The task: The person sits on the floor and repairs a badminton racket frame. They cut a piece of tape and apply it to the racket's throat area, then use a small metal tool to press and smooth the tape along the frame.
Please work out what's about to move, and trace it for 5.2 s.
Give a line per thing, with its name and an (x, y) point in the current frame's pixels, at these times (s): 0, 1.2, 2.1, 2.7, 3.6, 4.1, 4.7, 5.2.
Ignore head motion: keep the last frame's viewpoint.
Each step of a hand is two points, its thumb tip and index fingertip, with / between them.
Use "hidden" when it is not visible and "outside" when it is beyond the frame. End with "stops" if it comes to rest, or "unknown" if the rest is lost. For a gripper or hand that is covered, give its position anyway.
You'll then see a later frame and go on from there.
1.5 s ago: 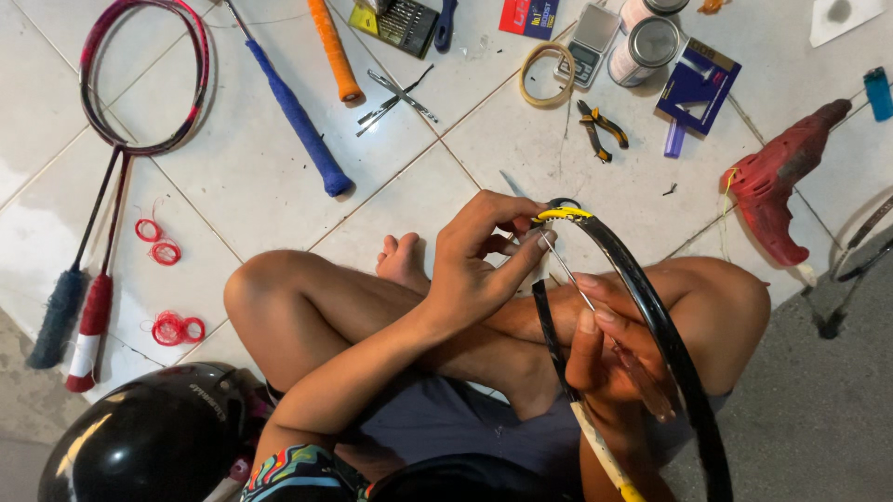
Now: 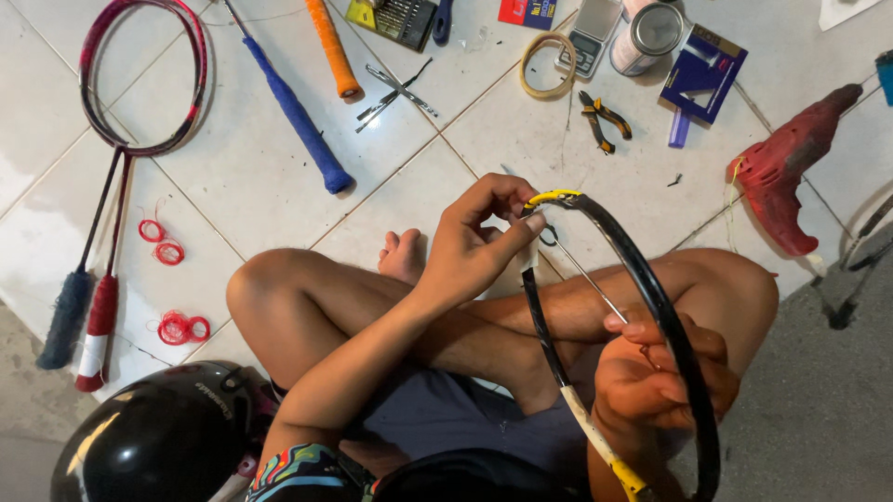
black and yellow badminton racket: (631, 481) (640, 488) (640, 487) (634, 485) (600, 471) (628, 487) (626, 471) (625, 445)
thin screwdriver with clear handle: (622, 319) (609, 312) (604, 310) (623, 323) (645, 338) (666, 323) (651, 304) (623, 303)
piece of masking tape: (527, 254) (541, 239) (547, 241) (536, 261) (549, 248) (557, 240) hidden hidden
left hand: (540, 217)/(534, 203) (555, 234)/(551, 210) (541, 234)/(552, 202) (549, 229)/(542, 212) (540, 244)/(511, 235) (544, 242)/(571, 243) (553, 231)/(572, 218) (551, 221)/(567, 204)
right hand: (688, 390)/(662, 355) (653, 366)/(621, 345) (622, 363)/(606, 342) (676, 386)/(648, 354) (701, 424)/(684, 390) (745, 390)/(699, 360) (740, 388)/(699, 360) (673, 365)/(662, 355)

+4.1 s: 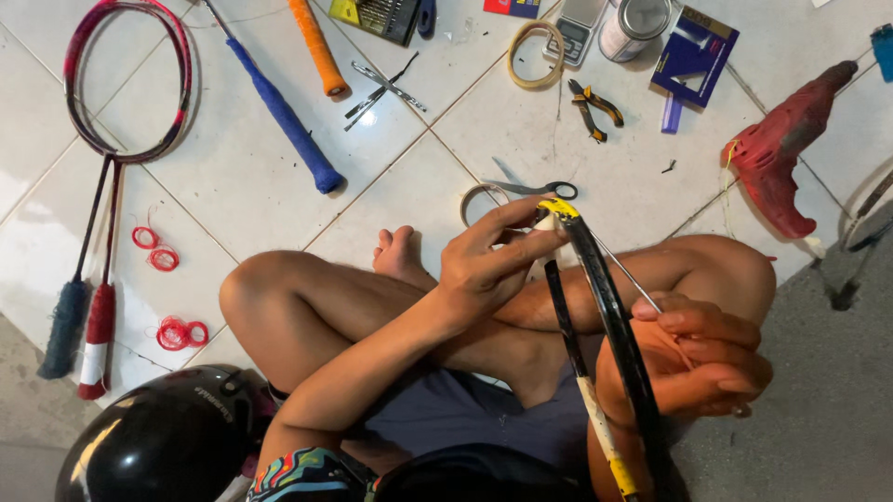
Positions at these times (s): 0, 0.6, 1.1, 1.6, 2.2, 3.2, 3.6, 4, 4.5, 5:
black and yellow badminton racket: (624, 478) (621, 462) (620, 436) (623, 434) (625, 437) stops
thin screwdriver with clear handle: (659, 312) (644, 294) (617, 293) (601, 281) (602, 281) (594, 282) (600, 294) (597, 291) (596, 292) (586, 280)
left hand: (534, 234)/(562, 234) (543, 223)/(561, 209) (541, 212)/(556, 195) stops
right hand: (739, 378)/(693, 348) (735, 376)/(694, 348) (669, 354)/(658, 344) (638, 333)/(614, 312) (637, 334)/(616, 311) (621, 339)/(597, 311) (630, 350)/(604, 315) (626, 349)/(598, 313) (622, 346)/(595, 315) (595, 303)/(581, 304)

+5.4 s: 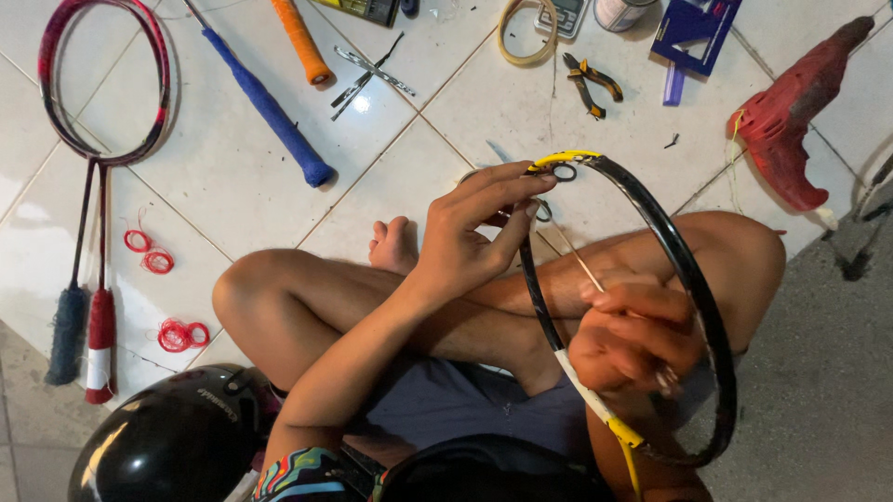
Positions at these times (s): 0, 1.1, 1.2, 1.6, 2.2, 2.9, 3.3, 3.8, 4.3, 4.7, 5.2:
thin screwdriver with clear handle: (601, 290) (606, 295) (604, 295) (613, 300) (608, 300) (597, 297) (586, 279) (609, 299) (609, 304) (601, 299) (593, 291)
right hand: (623, 357)/(614, 321) (651, 376)/(635, 331) (650, 374)/(634, 330) (667, 386)/(643, 341) (655, 382)/(637, 340) (629, 376)/(613, 331) (599, 338)/(584, 309) (653, 384)/(638, 340) (655, 382)/(638, 339) (646, 370)/(628, 336) (633, 323)/(601, 320)

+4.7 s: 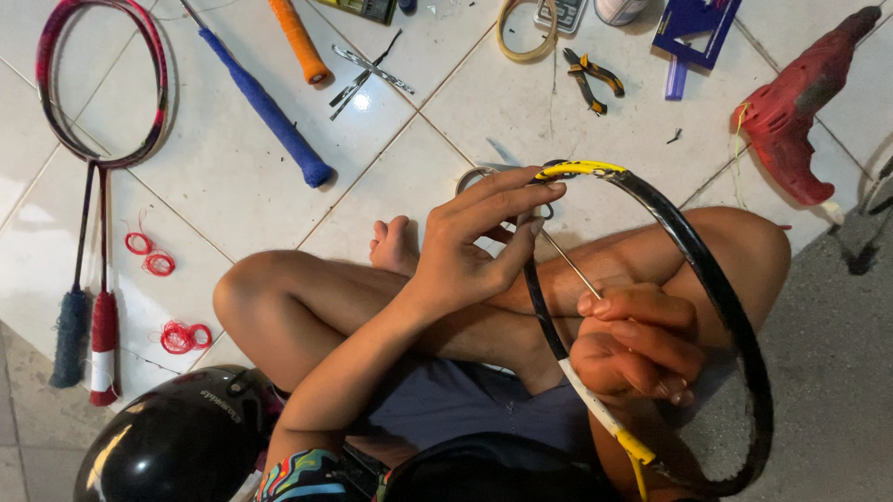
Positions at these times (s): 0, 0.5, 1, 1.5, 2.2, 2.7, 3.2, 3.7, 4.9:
black and yellow badminton racket: (635, 448) (636, 449) (610, 409) (608, 411) (609, 411) (618, 418) (620, 417) (616, 414) (626, 426)
thin screwdriver with clear handle: (601, 300) (593, 291) (617, 279) (610, 273) (606, 274) (601, 274) (598, 274) (582, 266) (611, 299)
piece of masking tape: hidden hidden (514, 182) (517, 172) (514, 188) (520, 189) (523, 191) (518, 189) (522, 201)
left hand: (527, 215)/(557, 192) (529, 215)/(560, 190) (523, 189)/(536, 153) (528, 190)/(539, 162) (517, 185)/(535, 162) (530, 195)/(545, 163) (530, 198)/(546, 166) (527, 196)/(544, 164) (521, 206)/(548, 173)
right hand: (648, 371)/(629, 336) (634, 323)/(601, 320) (670, 360)/(635, 309) (637, 329)/(625, 305) (643, 342)/(631, 314) (625, 338)/(614, 299) (616, 344)/(603, 300) (581, 318)/(570, 286) (647, 361)/(646, 319)

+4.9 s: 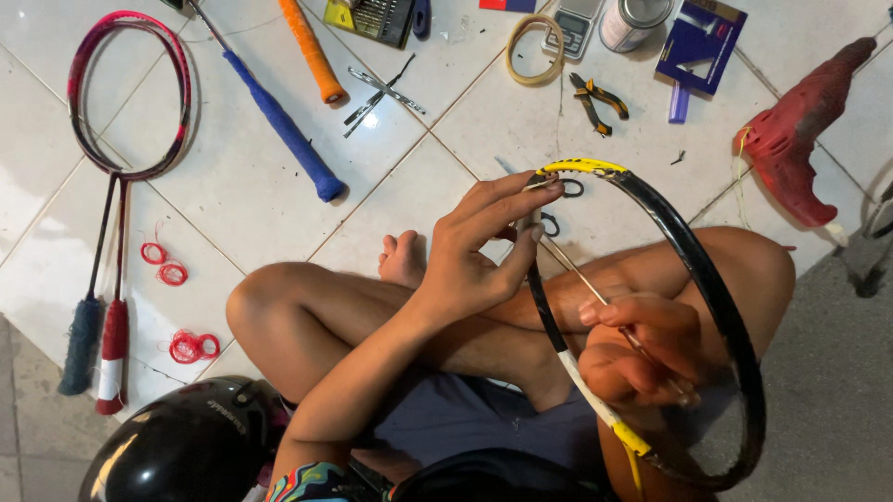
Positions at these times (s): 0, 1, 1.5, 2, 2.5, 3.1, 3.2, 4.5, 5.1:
thin screwdriver with clear handle: (615, 314) (599, 304) (608, 308) (631, 318) (627, 322) (619, 323) (617, 323) (612, 325) (603, 333)
left hand: (528, 223)/(554, 193) (538, 229)/(561, 196) (530, 228)/(558, 195) (530, 242)/(558, 197) (526, 241)/(559, 200) (524, 237)/(561, 201) stops
right hand: (651, 375)/(650, 334) (615, 344)/(614, 297) (647, 346)/(666, 288) (683, 396)/(733, 342) (668, 400)/(676, 347) (661, 391)/(690, 334) (657, 391)/(686, 333) (642, 354)/(600, 331) (589, 377)/(577, 358)

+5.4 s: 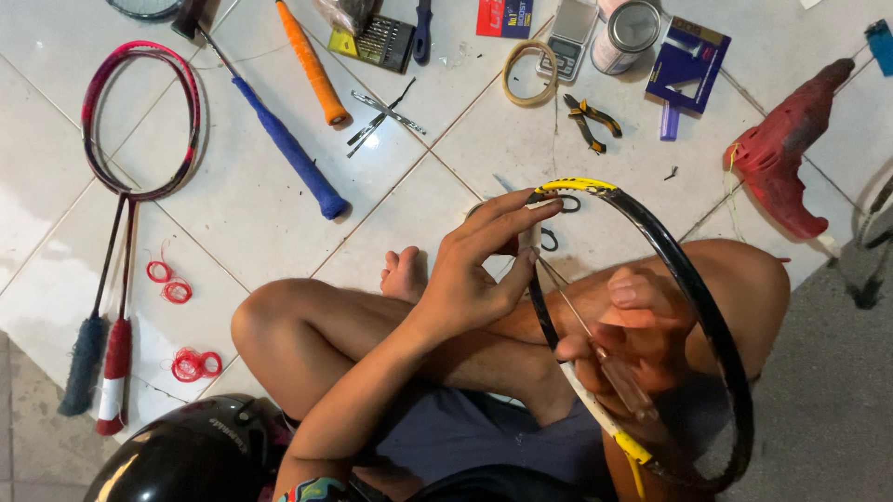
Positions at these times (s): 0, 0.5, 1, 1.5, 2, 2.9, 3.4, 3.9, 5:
black and yellow badminton racket: (632, 448) (633, 447) (602, 378) (597, 343) (606, 347) (620, 348) (622, 351) (612, 348) (613, 356)
thin screwdriver with clear handle: (594, 343) (681, 353) (632, 170) (625, 176) (614, 185) stops
piece of masking tape: (529, 237) (531, 237) (508, 180) (501, 160) (513, 155) (525, 154) (527, 156) (541, 181) (536, 217)
left hand: (524, 246)/(554, 207) (530, 251)/(557, 206) (510, 206)/(526, 171) (502, 188)/(468, 176) (513, 184)/(481, 176) (517, 192)/(489, 174) (518, 192)/(493, 176) (510, 192)/(489, 175) (507, 191)/(511, 167)
right hand: (582, 343)/(586, 336) (662, 359)/(680, 335) (602, 189)/(612, 173) (599, 194)/(607, 171) (534, 185)/(525, 177) (528, 187)/(531, 182) (527, 181)/(528, 186) (547, 196)/(549, 196) (551, 234)/(550, 234)

